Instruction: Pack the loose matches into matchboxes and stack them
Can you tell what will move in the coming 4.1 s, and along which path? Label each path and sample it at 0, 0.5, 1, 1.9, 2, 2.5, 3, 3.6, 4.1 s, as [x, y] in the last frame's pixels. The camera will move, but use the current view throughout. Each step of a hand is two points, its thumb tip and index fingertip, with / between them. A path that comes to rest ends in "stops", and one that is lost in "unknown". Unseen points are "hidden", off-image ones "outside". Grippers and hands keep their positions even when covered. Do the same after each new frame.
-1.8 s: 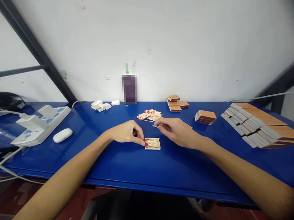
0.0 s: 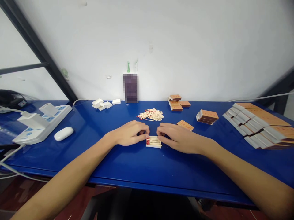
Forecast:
left hand: [149, 135]/[146, 138] [151, 140]/[148, 139] [151, 143]/[146, 143] [145, 126]/[149, 119] [145, 126]/[150, 119] [146, 126]/[150, 122] [145, 127]/[152, 124] [146, 127]/[150, 126] [147, 124]/[146, 126]
right hand: [159, 136]/[163, 141] [158, 141]/[155, 138] [157, 138]/[158, 142] [157, 124]/[155, 125] [157, 124]/[155, 123] [155, 124]/[153, 123] [156, 125]/[154, 124] [157, 125]/[156, 127] [163, 135]/[165, 138]

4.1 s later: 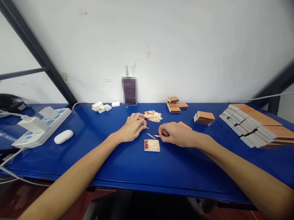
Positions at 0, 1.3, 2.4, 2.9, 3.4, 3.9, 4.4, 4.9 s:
left hand: [146, 125]/[145, 128] [149, 127]/[149, 130] [149, 128]/[150, 120] [147, 123]/[153, 122] [141, 137]/[137, 137] [138, 136]/[138, 135] [140, 132]/[139, 135] [154, 132]/[151, 135]
right hand: [162, 136]/[164, 139] [157, 134]/[157, 137] [157, 143]/[160, 145] [156, 129]/[159, 135] [157, 140]/[159, 143] [158, 144]/[160, 147] [156, 143]/[158, 146] [156, 131]/[155, 134]

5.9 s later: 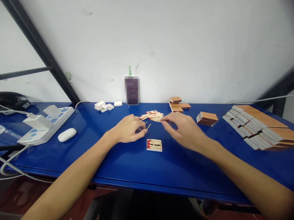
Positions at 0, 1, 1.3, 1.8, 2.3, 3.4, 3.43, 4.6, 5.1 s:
white matchbox tray full of matches: [154, 145] [153, 134] [154, 137] [154, 139] [154, 137] [158, 138] [159, 138] [160, 134] [160, 131]
orange matchbox sleeve: [179, 131] [167, 137] [166, 138] [166, 139] [168, 138] [164, 139] [164, 139] [163, 134] [163, 131]
left hand: [148, 131]/[143, 133] [155, 139]/[155, 133] [155, 144]/[156, 136] [156, 135]/[150, 137] [154, 142]/[151, 136] [159, 146]/[159, 135] [158, 146]/[159, 135] [158, 134]/[155, 130] [158, 139]/[158, 128]
right hand: [164, 123]/[161, 125] [169, 143]/[163, 137] [169, 143]/[163, 137] [167, 146]/[163, 139] [169, 144]/[165, 137] [164, 146]/[161, 138] [164, 146]/[161, 138] [163, 140]/[159, 133] [163, 138]/[161, 131]

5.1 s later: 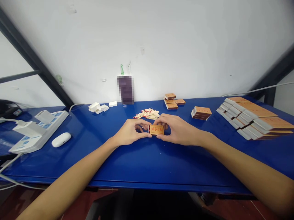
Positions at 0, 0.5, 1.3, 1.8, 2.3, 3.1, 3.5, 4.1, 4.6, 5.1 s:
orange matchbox sleeve: [157, 130] [160, 126] [155, 140] [200, 106] [201, 107] stops
white matchbox tray: hidden hidden hidden hidden hidden hidden hidden hidden [109, 109] [148, 140]
empty white matchbox tray: [104, 108] [104, 108] [104, 108] [104, 108] [104, 108] [110, 114] [113, 114] [114, 114] [116, 116] [116, 116]
small bunch of red-tipped matches: hidden hidden hidden hidden hidden hidden [150, 119] [151, 127] [153, 130] [157, 119]
left hand: [153, 137]/[153, 127] [151, 130]/[150, 124] [153, 151]/[153, 130] unknown
right hand: [158, 136]/[156, 129] [160, 133]/[158, 125] [158, 148]/[150, 139] [199, 108]/[198, 105] [177, 106]/[172, 104] [153, 120]/[147, 116] [152, 118]/[150, 121] [158, 126]/[155, 129] [159, 129]/[157, 132] [160, 122]/[161, 121]

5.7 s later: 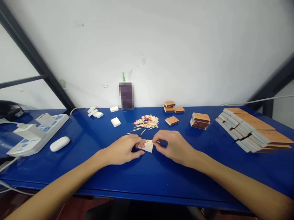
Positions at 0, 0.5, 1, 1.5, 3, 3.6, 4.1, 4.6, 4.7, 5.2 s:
white matchbox tray: [146, 146] [149, 148] [153, 146] stops
small bunch of red-tipped matches: [148, 142] [149, 146] [152, 148] [154, 149] [154, 149] [154, 149] hidden hidden hidden hidden
left hand: [144, 153]/[142, 150] [147, 155]/[144, 147] [152, 154]/[148, 145] [142, 137]/[139, 139] [132, 138]/[132, 137] [130, 140]/[130, 141] [151, 146]/[152, 146] [133, 141]/[133, 139] [131, 142]/[133, 141] [141, 135]/[140, 138]
right hand: [158, 143]/[154, 146] [158, 145]/[156, 149] [157, 146]/[154, 150] [160, 133]/[155, 134] [162, 136]/[164, 139] [160, 140]/[161, 140] [163, 136]/[160, 139] [164, 138]/[162, 137] [165, 138]/[162, 138] [162, 141]/[160, 139]

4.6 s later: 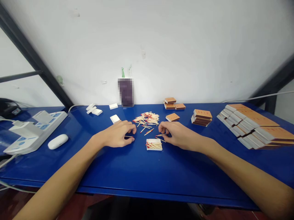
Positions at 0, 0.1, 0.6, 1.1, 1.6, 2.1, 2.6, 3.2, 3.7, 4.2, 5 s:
white matchbox tray: [154, 145] [154, 145] [154, 145] [154, 144] [153, 143] [152, 144] [150, 148] stops
few red-tipped matches: [161, 135] [161, 135] [160, 136] [164, 137] [166, 137] [167, 137] [164, 134] [162, 131] [150, 146] stops
left hand: [133, 138]/[133, 136] [131, 140]/[132, 138] [141, 132]/[140, 135] [149, 150]/[151, 141] [148, 150]/[151, 141] [150, 144]/[149, 147] [145, 146]/[143, 150] [146, 147]/[143, 150] [140, 126]/[146, 118] [142, 128]/[141, 128] [140, 144]/[141, 141]
right hand: [164, 135]/[162, 134] [165, 135]/[163, 135] [162, 138]/[161, 136] [170, 139]/[165, 137] [172, 139]/[167, 137] [173, 138]/[170, 137] [171, 137]/[168, 135] [167, 133]/[166, 131] [158, 148]/[159, 149] [150, 147]/[152, 152] [155, 132]/[150, 131]

